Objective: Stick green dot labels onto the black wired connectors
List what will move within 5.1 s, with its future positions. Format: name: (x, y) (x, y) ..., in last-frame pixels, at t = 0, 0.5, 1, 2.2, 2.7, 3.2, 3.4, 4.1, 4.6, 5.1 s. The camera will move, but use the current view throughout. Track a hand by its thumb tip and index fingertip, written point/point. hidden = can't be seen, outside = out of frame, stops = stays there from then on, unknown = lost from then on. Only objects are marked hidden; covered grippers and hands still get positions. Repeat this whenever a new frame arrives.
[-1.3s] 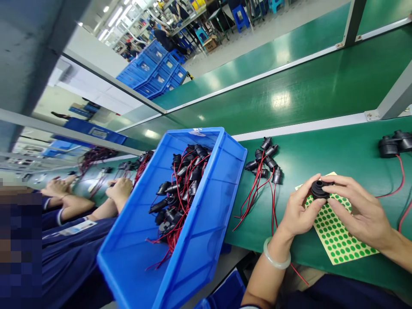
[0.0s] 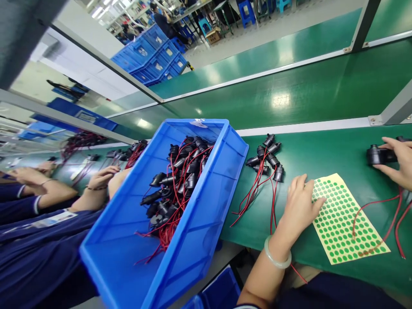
black connector with red wires: (279, 173) (279, 173) (279, 173) (279, 173) (281, 173) (299, 179) (311, 186) (314, 196) (312, 197) (309, 196)
left hand: (326, 200)/(316, 182) (328, 205)/(321, 189) (329, 204)/(321, 188) (309, 186)/(299, 177) (285, 182)/(278, 169) (299, 186)/(286, 164) (315, 198)/(308, 173) (322, 208)/(318, 195) stops
right hand: (376, 165)/(380, 137) (331, 183)/(329, 183) (332, 183)/(331, 187) (329, 182)/(333, 186) (329, 184)/(329, 188) (333, 186)/(335, 193) (334, 185)/(335, 195) (322, 197)/(321, 203) (321, 196)/(321, 199) (321, 193)/(316, 192)

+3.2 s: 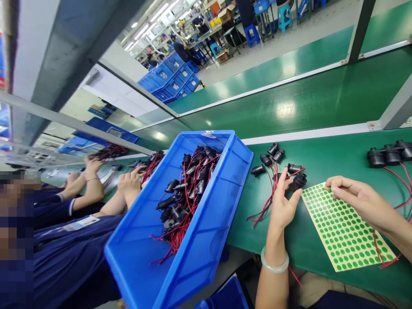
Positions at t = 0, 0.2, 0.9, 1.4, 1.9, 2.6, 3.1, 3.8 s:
black connector with red wires: (299, 182) (308, 187) (313, 198) (311, 199) (309, 198) (307, 199) (309, 200) (303, 201)
green dot label: hidden hidden (321, 202) (320, 199) (316, 198) (315, 200) (315, 200) (308, 199)
left hand: (301, 189)/(288, 169) (315, 200)/(309, 177) (323, 211)/(319, 198) (324, 210)/(319, 199) (321, 209)/(317, 197) (324, 215)/(318, 200) (324, 212)/(318, 200) (319, 204)/(316, 203)
right hand: (331, 188)/(335, 196) (332, 187)/(335, 197) (322, 199)/(322, 206) (321, 198)/(322, 202) (321, 196)/(317, 194) (318, 203)/(314, 202) (324, 204)/(315, 199) (311, 216)/(306, 192)

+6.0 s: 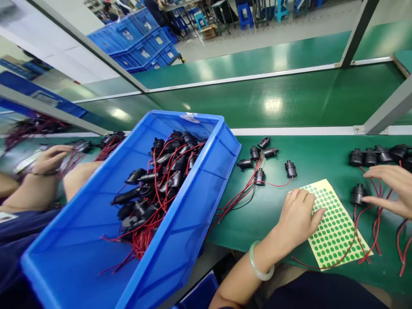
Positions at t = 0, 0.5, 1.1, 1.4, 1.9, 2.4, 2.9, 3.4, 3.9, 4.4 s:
black connector with red wires: (359, 194) (364, 194) (384, 185) (397, 180) stops
black connector with red wires: (291, 169) (291, 169) (291, 169) (291, 169) (291, 169) (290, 169) (304, 183) (314, 192) (315, 194) (313, 191)
green dot label: hidden hidden hidden hidden hidden hidden (332, 184) (323, 196) (321, 198) (317, 195)
left hand: (326, 213)/(316, 207) (339, 215)/(332, 205) (340, 229)/(332, 194) (331, 210)/(318, 183) (332, 212)/(319, 183) (298, 169)/(285, 168) (322, 188)/(307, 172) (299, 178)/(319, 191) (303, 180)/(320, 194) (299, 177)/(316, 191)
right hand: (365, 199)/(365, 179) (366, 203)/(367, 186) (369, 188)/(364, 179) (331, 187)/(327, 185) (331, 187)/(329, 188) (333, 186)/(334, 188) (334, 185)/(334, 190) (326, 197)/(325, 202) (322, 198)/(324, 198) (323, 194)/(320, 189)

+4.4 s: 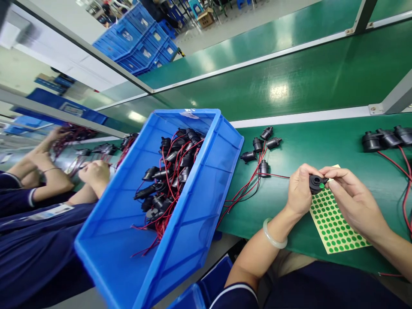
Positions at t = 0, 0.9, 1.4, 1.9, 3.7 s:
black connector with red wires: (316, 183) (309, 183) hidden hidden (396, 163)
green dot label: (322, 185) (313, 179) hidden hidden hidden
left hand: (301, 168)/(321, 181) (293, 159)/(315, 177) (326, 177)/(324, 172) (333, 203)/(318, 170) (332, 202)/(319, 170)
right hand: (329, 185)/(325, 179) (318, 192)/(320, 178) unknown

